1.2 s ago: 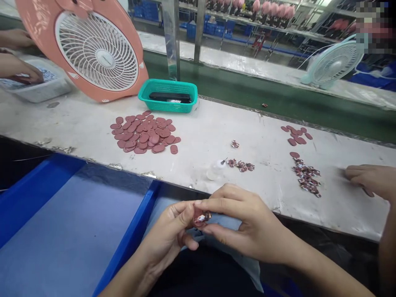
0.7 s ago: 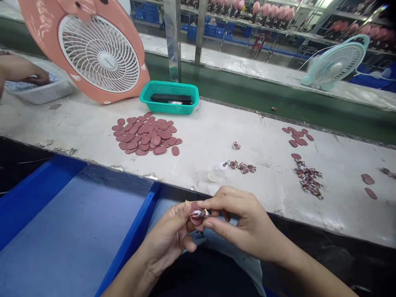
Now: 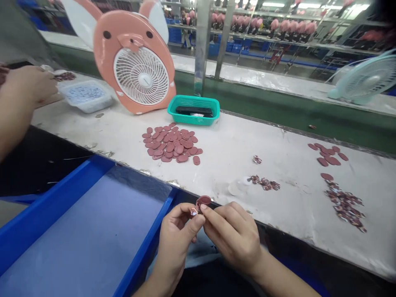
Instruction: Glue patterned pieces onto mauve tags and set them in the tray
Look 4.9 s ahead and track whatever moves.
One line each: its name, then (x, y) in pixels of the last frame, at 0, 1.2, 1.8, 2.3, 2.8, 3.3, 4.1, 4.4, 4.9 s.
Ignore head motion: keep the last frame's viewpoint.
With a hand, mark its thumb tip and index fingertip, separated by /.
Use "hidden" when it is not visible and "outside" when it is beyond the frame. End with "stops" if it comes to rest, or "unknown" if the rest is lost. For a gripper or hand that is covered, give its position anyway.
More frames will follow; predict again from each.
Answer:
clear glue bottle: (239, 187) (239, 187) (239, 187) (239, 187) (243, 192) (253, 195) (244, 191) (246, 197) (266, 214)
mauve oval tag: (204, 201) hidden hidden hidden hidden hidden hidden hidden (90, 168)
mauve oval tag: hidden hidden hidden hidden hidden (197, 177) (216, 208) (201, 203) (195, 204)
left hand: (203, 214)/(197, 213) (124, 166)/(120, 166) unknown

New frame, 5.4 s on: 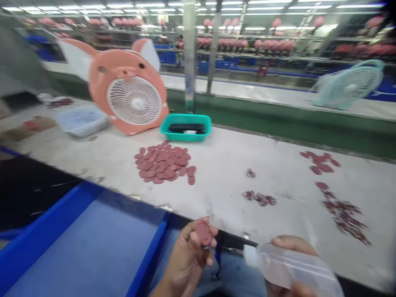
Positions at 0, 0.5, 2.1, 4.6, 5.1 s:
clear glue bottle: (294, 269) (294, 274) (298, 284) (214, 176) (214, 176)
mauve oval tag: (204, 233) (222, 234) (220, 241) hidden hidden
small patterned piece: hidden hidden (225, 127) (241, 162) (256, 173)
left hand: (195, 231)/(205, 219) (219, 232)/(225, 224) (219, 243)/(222, 229) unknown
right hand: (299, 286)/(277, 246) (294, 285)/(280, 249) (295, 287)/(284, 254) (236, 165)/(238, 161) (271, 190)/(260, 186)

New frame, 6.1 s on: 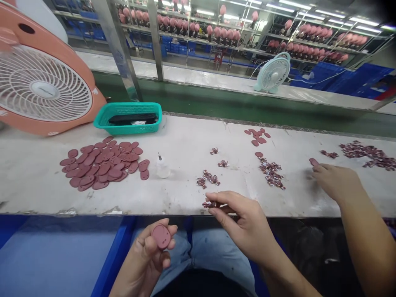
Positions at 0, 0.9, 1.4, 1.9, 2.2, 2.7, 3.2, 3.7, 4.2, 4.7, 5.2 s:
mauve oval tag: (161, 237) (164, 249) (164, 250) (165, 251) (165, 250) (167, 259) (167, 264) (165, 261) (158, 260) (150, 258) (149, 260)
small patterned piece: (210, 205) (174, 240) (170, 248) (169, 252) (168, 255) (172, 270) (173, 281) (170, 275) (162, 269) (151, 257) (150, 264)
left hand: (158, 231)/(164, 220) (160, 240)/(174, 245) (159, 240)/(174, 248) (163, 237)/(177, 246) (163, 242)/(174, 251) (166, 252)/(177, 253) (167, 260)/(178, 260) (164, 254)/(173, 267) (153, 253)/(168, 264) (141, 247)/(156, 258) (137, 250)/(160, 258)
right hand: (213, 209)/(206, 199) (177, 246)/(172, 239) (175, 253)/(165, 249) (175, 255)/(165, 255) (176, 257)/(165, 258) (183, 270)/(169, 269) (182, 278)/(170, 282) (178, 271)/(170, 275) (170, 269)/(159, 265) (161, 268)/(150, 253) (153, 267)/(141, 261)

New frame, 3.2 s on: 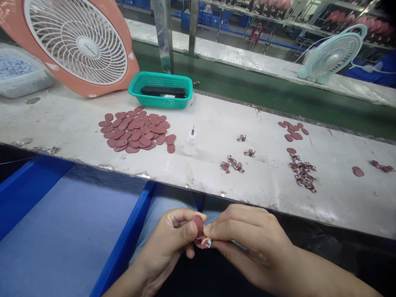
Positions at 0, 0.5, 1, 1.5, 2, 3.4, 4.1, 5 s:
mauve oval tag: (197, 227) (195, 224) (189, 221) (178, 219) (178, 220) hidden (206, 219) (193, 224)
small patterned piece: (205, 242) (201, 237) (194, 230) (179, 218) (182, 223) (197, 192) (216, 182) (204, 221)
left hand: (201, 223)/(206, 227) (197, 218)/(199, 231) (187, 215)/(195, 227) (171, 207)/(182, 220) (170, 208)/(186, 221) (186, 192)/(206, 188) (206, 216)/(208, 205) (189, 219)/(199, 210)
right hand: (212, 242)/(203, 242) (208, 235)/(201, 236) (201, 232)/(192, 226) (194, 228)/(187, 213) (186, 226)/(178, 218) (197, 196)/(196, 189) (214, 187)/(214, 179) (208, 227)/(202, 221)

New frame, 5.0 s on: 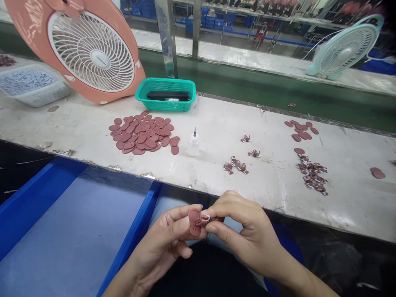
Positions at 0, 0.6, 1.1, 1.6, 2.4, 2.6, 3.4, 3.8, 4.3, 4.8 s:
mauve oval tag: (195, 223) (195, 222) (194, 222) (193, 220) (190, 219) (189, 218) (187, 215) (187, 210) (188, 208) (187, 186)
small patterned piece: (205, 219) (202, 223) (197, 227) (196, 230) (191, 229) (189, 228) (189, 218) (188, 212) (190, 213) (177, 197)
left hand: (191, 217)/(201, 210) (193, 216)/(199, 210) (191, 217)/(196, 211) (194, 220)/(196, 211) (192, 222)/(193, 211) (189, 219)/(191, 210) (183, 217)/(189, 204) (183, 211)/(187, 207) (183, 206)/(193, 196) (186, 206)/(182, 202)
right hand: (208, 226)/(202, 219) (207, 228)/(199, 223) (204, 231)/(198, 231) (203, 235)/(195, 229) (197, 231)/(191, 233) (195, 231)/(190, 234) (195, 234)/(191, 207) (197, 221)/(188, 205) (194, 219)/(186, 208) (190, 201)/(182, 193)

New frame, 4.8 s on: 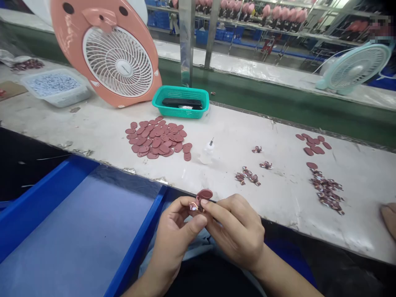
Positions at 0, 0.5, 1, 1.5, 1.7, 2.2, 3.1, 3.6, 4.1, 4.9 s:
clear glue bottle: (207, 153) (207, 153) (207, 153) (207, 153) (207, 153) (207, 153) (221, 197) (246, 203) (257, 203) (260, 203)
mauve oval tag: (205, 195) (116, 194) hidden hidden hidden hidden hidden hidden hidden hidden
small patterned piece: (195, 205) (106, 200) hidden hidden hidden hidden hidden hidden hidden hidden
mauve oval tag: hidden hidden hidden hidden hidden hidden (205, 201) (227, 210) (237, 208) (239, 207)
pile of mauve tags: (157, 139) (157, 139) (157, 139) (157, 139) (157, 139) (157, 139) (157, 139) (159, 136) (181, 147) (183, 155)
left hand: (205, 215)/(198, 210) (114, 194)/(115, 196) (113, 171)/(109, 171) (114, 171)/(108, 171) (113, 171)/(108, 170) (88, 169)/(71, 164) (197, 209)/(204, 210) (166, 141)/(161, 127) (209, 177)/(209, 153) (171, 133)/(170, 126)
right hand: (207, 211)/(202, 202) (197, 224)/(188, 225) (199, 207)/(188, 203) (200, 202)/(190, 199) (201, 201)/(192, 197) (213, 181)/(228, 163) (205, 202)/(212, 199) (228, 204)/(230, 201) (237, 201)/(238, 200) (240, 202)/(241, 200)

